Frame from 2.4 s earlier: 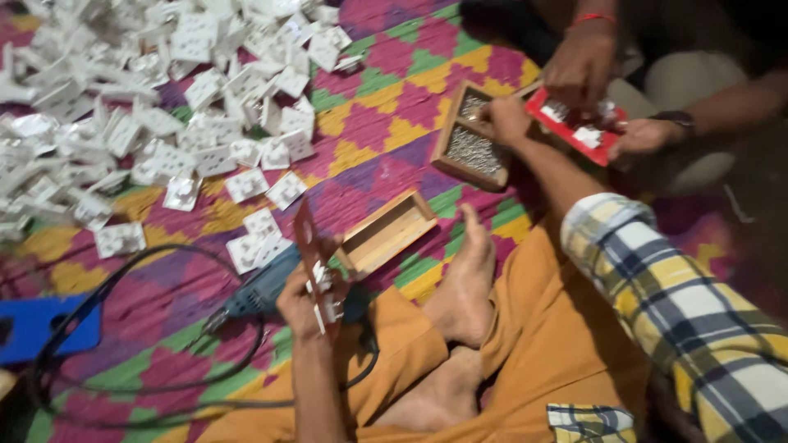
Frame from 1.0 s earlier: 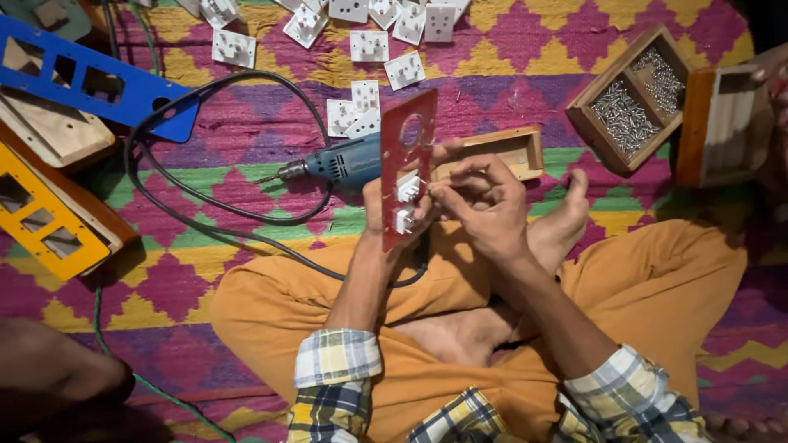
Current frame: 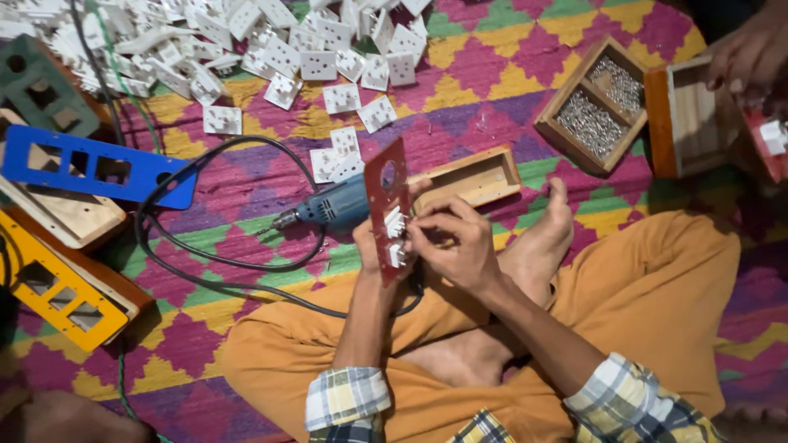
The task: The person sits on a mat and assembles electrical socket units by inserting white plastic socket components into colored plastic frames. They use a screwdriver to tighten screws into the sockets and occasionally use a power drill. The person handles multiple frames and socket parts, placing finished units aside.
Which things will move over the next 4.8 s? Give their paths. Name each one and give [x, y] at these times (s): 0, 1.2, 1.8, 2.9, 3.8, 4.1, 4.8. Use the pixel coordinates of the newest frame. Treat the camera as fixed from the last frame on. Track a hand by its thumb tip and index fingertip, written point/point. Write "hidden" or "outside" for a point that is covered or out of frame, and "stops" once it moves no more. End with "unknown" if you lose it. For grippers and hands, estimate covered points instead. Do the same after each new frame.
red faceplate with white switch and socket: [389, 212] [363, 208] [241, 149] [251, 145] [473, 219] [466, 224] [481, 208]
left hand: [384, 205]/[415, 185] [355, 197]/[376, 183] [227, 152]/[229, 146] [241, 146]/[245, 138] [466, 232]/[470, 203] [461, 220]/[468, 213] [461, 208]/[476, 194]
right hand: [412, 229]/[414, 218] [394, 222]/[389, 200] [267, 8]/outside [242, 36]/[233, 18] [478, 234]/[466, 213] [558, 132]/[556, 119] [532, 184]/[533, 174]

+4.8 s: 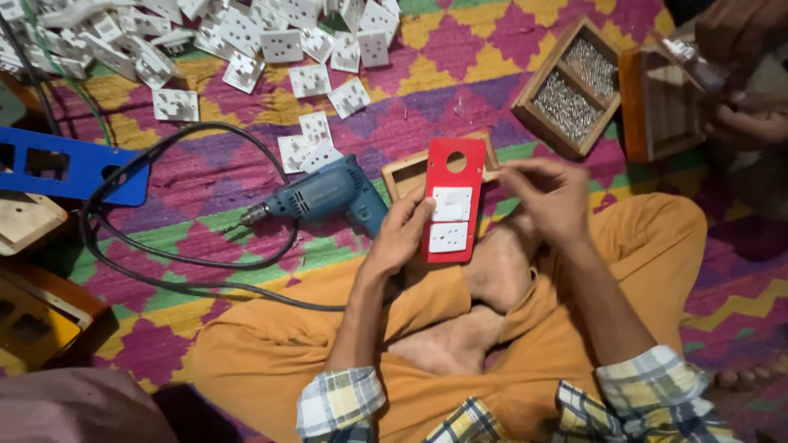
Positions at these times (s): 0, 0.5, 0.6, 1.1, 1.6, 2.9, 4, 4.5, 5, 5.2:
red faceplate with white switch and socket: [453, 201] [453, 208] [452, 207] [450, 208] [416, 187] [408, 231] stops
left hand: [432, 201]/[447, 185] [438, 209]/[451, 197] [438, 209]/[450, 195] [435, 206]/[448, 196] [393, 179]/[405, 163] [400, 217]/[432, 179] [403, 223]/[434, 168] [407, 222]/[435, 172] [413, 219]/[434, 169] [411, 212]/[438, 173]
right hand: [503, 175]/[504, 165] [443, 212]/[449, 206] [443, 211]/[452, 207] [492, 143]/[495, 139] [565, 57]/[563, 48] [428, 233]/[434, 215] [432, 238]/[433, 221] [433, 233]/[433, 220] [435, 226]/[435, 218] [435, 223]/[433, 214]

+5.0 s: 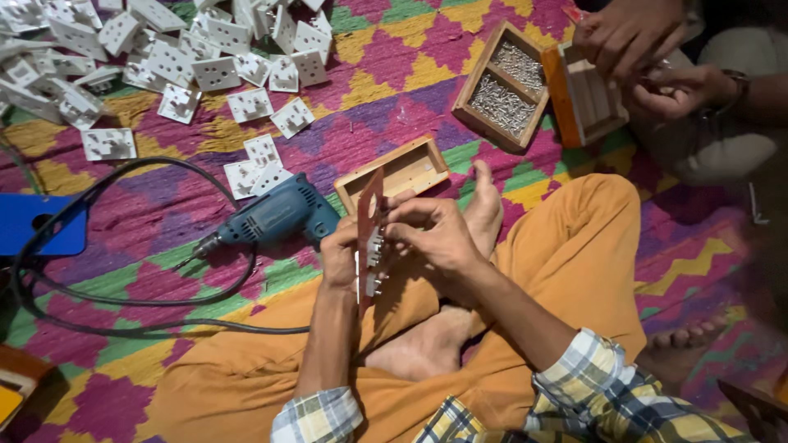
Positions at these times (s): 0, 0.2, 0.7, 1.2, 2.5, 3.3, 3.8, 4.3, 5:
red faceplate with white switch and socket: [369, 241] [366, 237] [371, 234] [372, 235] [380, 199] [391, 201] [401, 201] [380, 214] [387, 225]
left hand: [365, 226]/[380, 176] [361, 219]/[385, 178] [364, 221]/[395, 191] [362, 226]/[396, 192] [382, 205]/[359, 180] [401, 205]/[391, 188] [412, 213]/[398, 192] [392, 209]/[380, 188] [377, 212]/[392, 202]
right hand: [389, 229]/[387, 222] [387, 227]/[384, 218] [387, 234]/[384, 219] [392, 227]/[391, 217] [495, 105]/[488, 95] [437, 199]/[435, 182] [424, 201]/[444, 182] [509, 87]/[505, 66] [520, 74]/[519, 65]

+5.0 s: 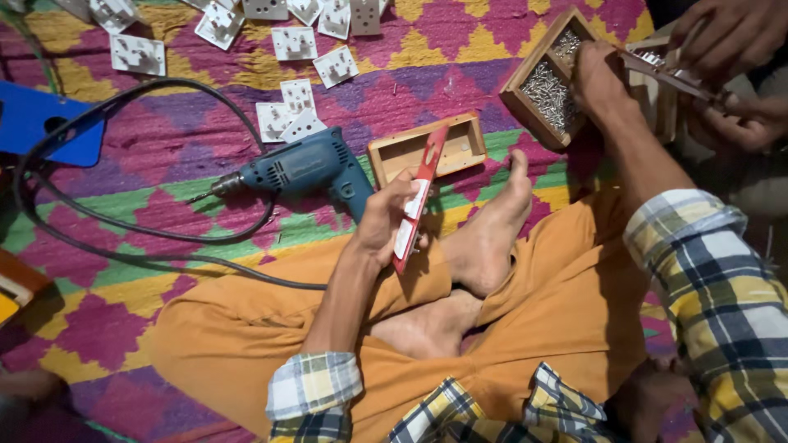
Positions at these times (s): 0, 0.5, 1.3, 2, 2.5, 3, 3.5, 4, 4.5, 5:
red faceplate with white switch and socket: [420, 199] [431, 199] [437, 208] stops
left hand: [414, 184]/[429, 177] [425, 184]/[447, 178] [431, 193]/[454, 195] [433, 190]/[452, 193] [434, 191]/[449, 191] [434, 191]/[450, 190] [433, 191]/[449, 188] [432, 192]/[451, 188] [437, 191]/[453, 192] [437, 193]/[451, 195]
right hand: [578, 69]/[579, 59] [471, 199]/[478, 190] [459, 208]/[468, 187] [453, 207]/[476, 182] [455, 214]/[484, 176] [454, 212]/[486, 178] [455, 208]/[485, 175] [454, 205]/[483, 180] [460, 203]/[487, 184] [483, 221]/[482, 205]

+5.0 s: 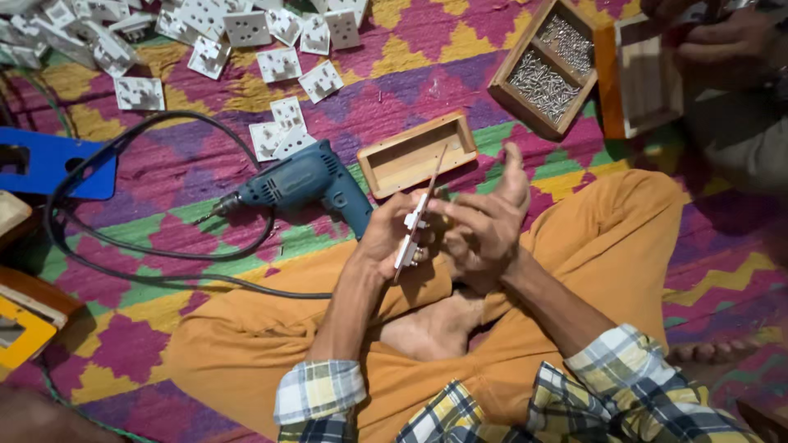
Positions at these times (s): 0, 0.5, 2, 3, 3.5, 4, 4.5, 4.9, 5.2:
red faceplate with white switch and socket: [419, 213] [418, 220] [395, 168] [405, 164] [409, 167] [419, 178] [393, 183] [389, 185] [396, 189]
left hand: [414, 198]/[430, 198] [413, 197]/[429, 201] [407, 185]/[380, 151] [419, 188]/[384, 147] [422, 191]/[391, 152] [429, 202]/[408, 171] [406, 195]/[389, 158] [384, 193]/[391, 165] [383, 187]/[406, 161]
right hand: [452, 223]/[450, 207] [451, 226]/[444, 209] [547, 84]/[547, 78] [435, 184]/[434, 176] [435, 185]/[444, 175] [435, 193]/[447, 175] [555, 44]/[551, 35] [562, 51]/[563, 50] [488, 106]/[492, 95]

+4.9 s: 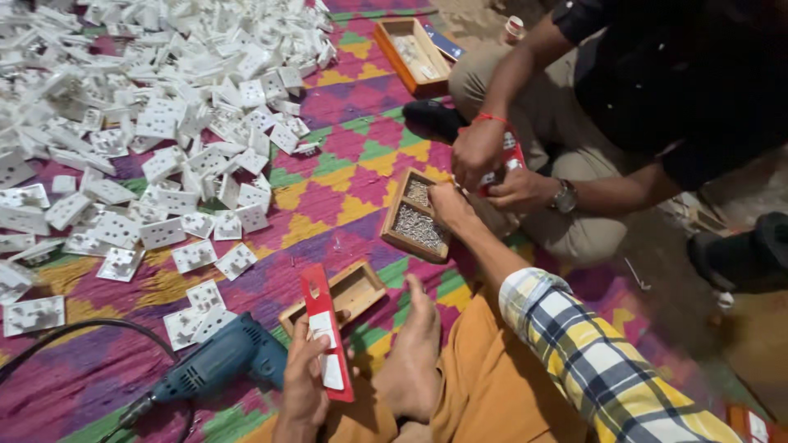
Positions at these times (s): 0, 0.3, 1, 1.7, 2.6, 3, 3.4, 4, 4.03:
red faceplate with white switch and socket: [326, 332] [333, 334] [350, 329] [349, 330] [350, 330] [344, 330] [335, 309] [323, 300] [322, 300]
left hand: [323, 341]/[324, 314] [322, 335]/[337, 307] [341, 333]/[360, 311] [340, 335]/[356, 317] [337, 334]/[355, 317] [335, 331]/[351, 315] [358, 347]/[310, 303] [354, 333]/[284, 310] [355, 332]/[285, 308]
right hand: [431, 200]/[432, 198] [391, 250]/[391, 241] [362, 335]/[362, 330] [369, 338]/[361, 332] [365, 340]/[355, 332] [384, 312]/[375, 303] [433, 237]/[435, 230] [420, 270]/[414, 260] [415, 280]/[408, 269]

